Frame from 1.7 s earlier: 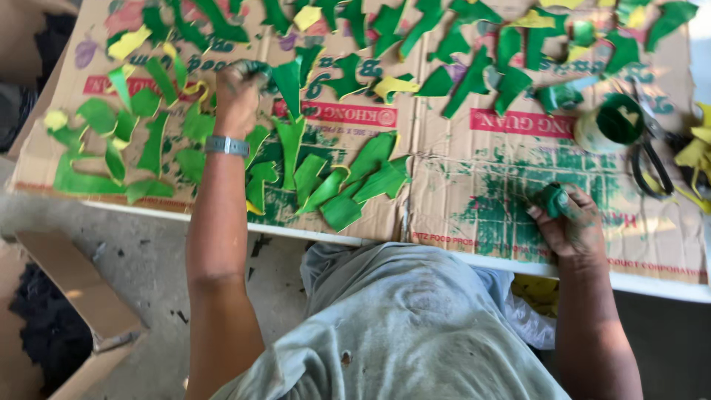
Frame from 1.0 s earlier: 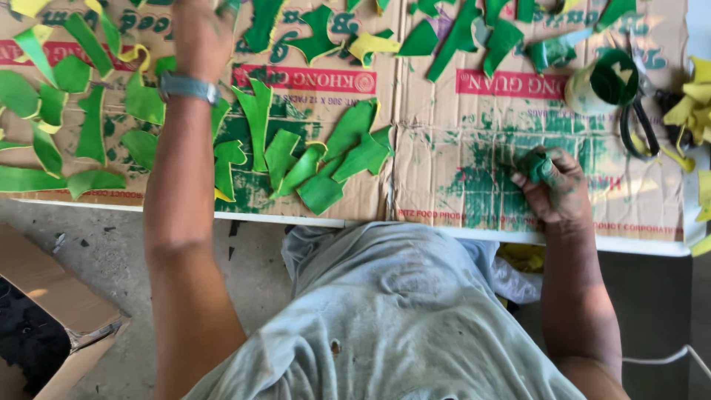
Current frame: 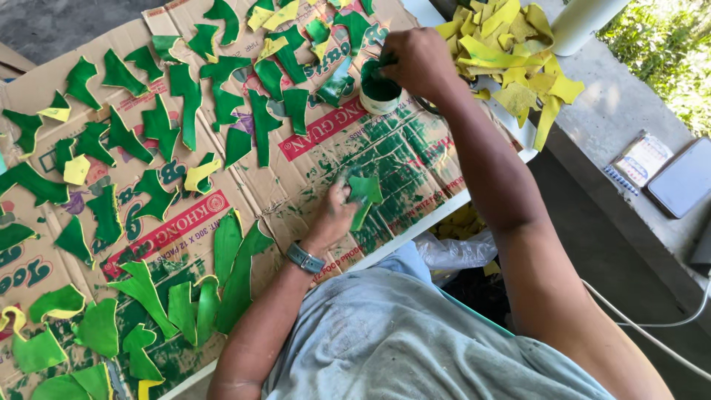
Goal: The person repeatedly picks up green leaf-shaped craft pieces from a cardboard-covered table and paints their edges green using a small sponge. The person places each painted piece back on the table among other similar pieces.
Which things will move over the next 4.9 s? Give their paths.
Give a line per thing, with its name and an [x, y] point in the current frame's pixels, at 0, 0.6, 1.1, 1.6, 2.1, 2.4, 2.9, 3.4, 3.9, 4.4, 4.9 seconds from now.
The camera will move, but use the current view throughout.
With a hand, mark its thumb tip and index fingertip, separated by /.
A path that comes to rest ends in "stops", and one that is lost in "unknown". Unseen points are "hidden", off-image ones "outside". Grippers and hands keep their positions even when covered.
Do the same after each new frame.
small paint-soaked sponge: [383, 67] [380, 126] [382, 191] [371, 192] [380, 174] [372, 171] [380, 204] [374, 149] [383, 201] [388, 202] [363, 126]
left hand: [361, 194]/[360, 176] [359, 177]/[359, 147] [365, 221]/[346, 183] [362, 218]/[342, 182] [371, 217]/[340, 179] [369, 218]/[339, 179] [366, 225]/[339, 179] [366, 225]/[332, 176] [348, 196]/[340, 180] [336, 195]/[339, 179] [337, 195]/[339, 178]
right hand: [383, 71]/[388, 60] [383, 130]/[385, 116] [384, 195]/[379, 186] [374, 201]/[375, 193] [378, 172]/[380, 170] [369, 173]/[372, 171] [386, 211]/[381, 204] [374, 159]/[375, 151] [387, 214]/[385, 206] [391, 208]/[391, 205] [365, 133]/[363, 126]

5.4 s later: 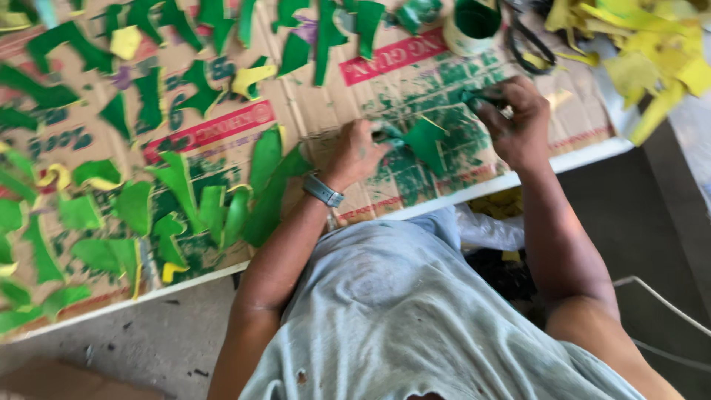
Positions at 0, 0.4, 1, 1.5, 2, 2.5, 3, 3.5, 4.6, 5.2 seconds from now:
small paint-soaked sponge: [478, 100] [453, 124] [468, 115] [467, 118] [447, 125] [463, 105] [468, 103] [436, 92] outside [490, 32]
green angular pointed piece: [424, 142] [247, 118] [73, 125] [83, 131] [101, 137] stops
green oval leaf piece: [264, 158] [264, 158] [264, 158] [264, 158] [270, 140] [414, 164] [406, 142] [408, 139] [415, 122] [415, 122]
left hand: [391, 144]/[383, 128] [229, 121]/[231, 117] [45, 122]/[37, 113] [87, 109]/[61, 97] [279, 155]/[259, 128] [417, 165]/[413, 148] [400, 148]/[395, 139] [404, 167]/[408, 126] [392, 165]/[399, 132] [394, 165]/[394, 122]
right hand: [478, 107]/[485, 97] [455, 119]/[456, 112] [476, 109]/[473, 108] [473, 110]/[470, 115] [452, 121]/[449, 111] [470, 100]/[462, 97] [477, 99]/[466, 92] [448, 82]/[444, 80] [494, 5]/outside [478, 60]/[484, 47]

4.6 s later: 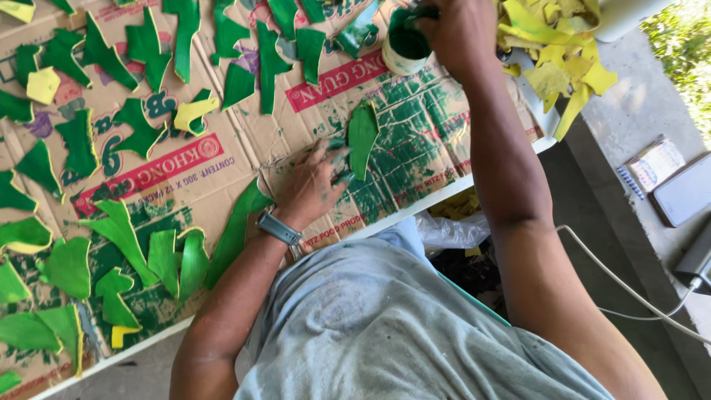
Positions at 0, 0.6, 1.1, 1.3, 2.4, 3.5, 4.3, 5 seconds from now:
small paint-soaked sponge: [418, 19] [419, 53] [362, 128] [363, 157] [388, 148] [379, 172] [398, 132] [388, 77]
left hand: [347, 184]/[349, 150] [349, 183]/[342, 141] [350, 181]/[337, 136] [343, 181]/[343, 141] [347, 177]/[350, 140] [344, 180]/[341, 130] [346, 174]/[341, 133] [353, 176]/[338, 123]
right hand: [419, 28]/[425, 9] [412, 78]/[415, 67] [364, 135]/[365, 129] [366, 167]/[366, 158] [388, 146]/[387, 141] [381, 175]/[377, 168] [396, 135]/[393, 131] [383, 88]/[392, 71]

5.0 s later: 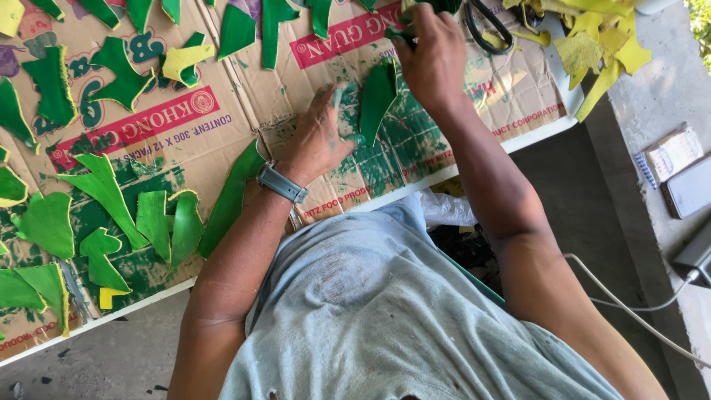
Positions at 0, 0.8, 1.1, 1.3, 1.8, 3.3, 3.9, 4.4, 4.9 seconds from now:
small paint-soaked sponge: [402, 33] [384, 105] [391, 84] [406, 70] [373, 122] [377, 119] [446, 64] [380, 132] [444, 59]
green oval leaf piece: [378, 98] [377, 75] [374, 73] [381, 106] [393, 100] [367, 117] [392, 113] [395, 105] [392, 112]
left hand: [355, 143]/[342, 83] [351, 137]/[336, 80] [369, 127]/[352, 92] [360, 146]/[346, 126] [352, 143]/[346, 129] [350, 147]/[343, 129] [355, 154]/[351, 143] [351, 146]/[345, 108] [352, 153]/[349, 125]
right hand: [395, 46]/[408, 26] [376, 109]/[386, 88] [380, 90]/[393, 64] [400, 78]/[415, 55] [366, 128]/[373, 104] [376, 127]/[376, 101] [442, 66]/[451, 44] [378, 138]/[384, 117] [438, 61]/[456, 38]

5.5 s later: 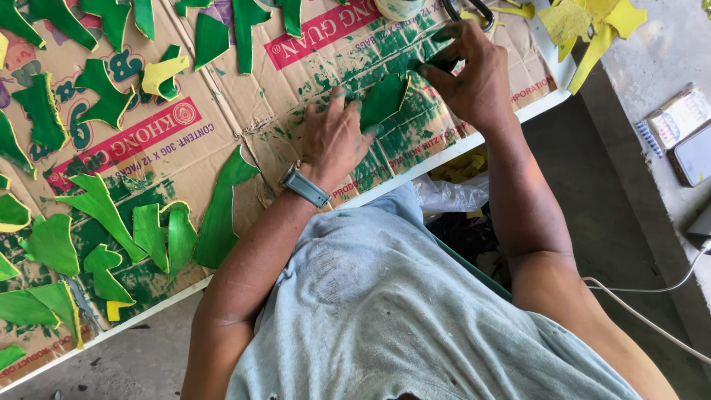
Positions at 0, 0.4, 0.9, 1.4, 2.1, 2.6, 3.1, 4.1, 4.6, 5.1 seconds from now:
small paint-soaked sponge: [428, 66] [415, 59] [431, 44] [384, 64] [345, 87] [387, 95] [384, 94] [348, 93] [351, 87] [365, 88]
green oval leaf piece: [383, 100] [386, 101] [359, 108] [107, 156] [5, 173] [242, 67] [266, 84] [258, 81] [263, 86] [263, 86]
green Y-shaped piece: [101, 209] [101, 209] [101, 209] [101, 209] [101, 209] [101, 209] [101, 209] [101, 209] [101, 209] [106, 195]
left hand: [374, 133]/[355, 104] [375, 132]/[357, 109] [359, 138]/[337, 113] [155, 165]/[107, 165] [76, 176]/[36, 185] [257, 99]/[225, 79] [273, 110]/[256, 85] [235, 105]/[223, 81] [135, 167]/[108, 153] [124, 185]/[70, 177]
right hand: [426, 70]/[444, 34] [412, 66]/[420, 35] [424, 50]/[450, 35] [386, 72]/[404, 55] [346, 93]/[359, 71] [384, 102]/[396, 78] [384, 104]/[398, 82] [352, 100]/[366, 77] [355, 92]/[368, 70] [363, 94]/[382, 73]

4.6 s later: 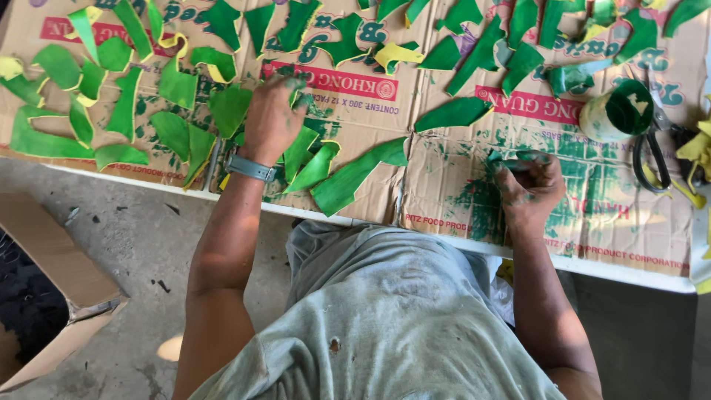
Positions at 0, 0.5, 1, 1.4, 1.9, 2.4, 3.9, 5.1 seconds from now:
small paint-soaked sponge: [502, 163] [512, 172] [512, 173] [647, 147] [625, 103] hidden [535, 200] [484, 207]
green Y-shaped piece: [300, 103] [281, 110] [270, 75] [484, 179] [506, 201] [516, 195] [512, 197] [527, 191]
left hand: [306, 105]/[300, 84] [282, 111]/[259, 80] [275, 102]/[252, 70] [461, 194]/[472, 166] [452, 213]/[465, 183] [450, 216]/[463, 193] [452, 210]/[463, 200] [453, 199]/[461, 174]
right hand: [502, 169]/[526, 161] [507, 175]/[535, 171] [516, 181]/[526, 171] [636, 155]/[645, 148] [611, 107]/[628, 102] unknown

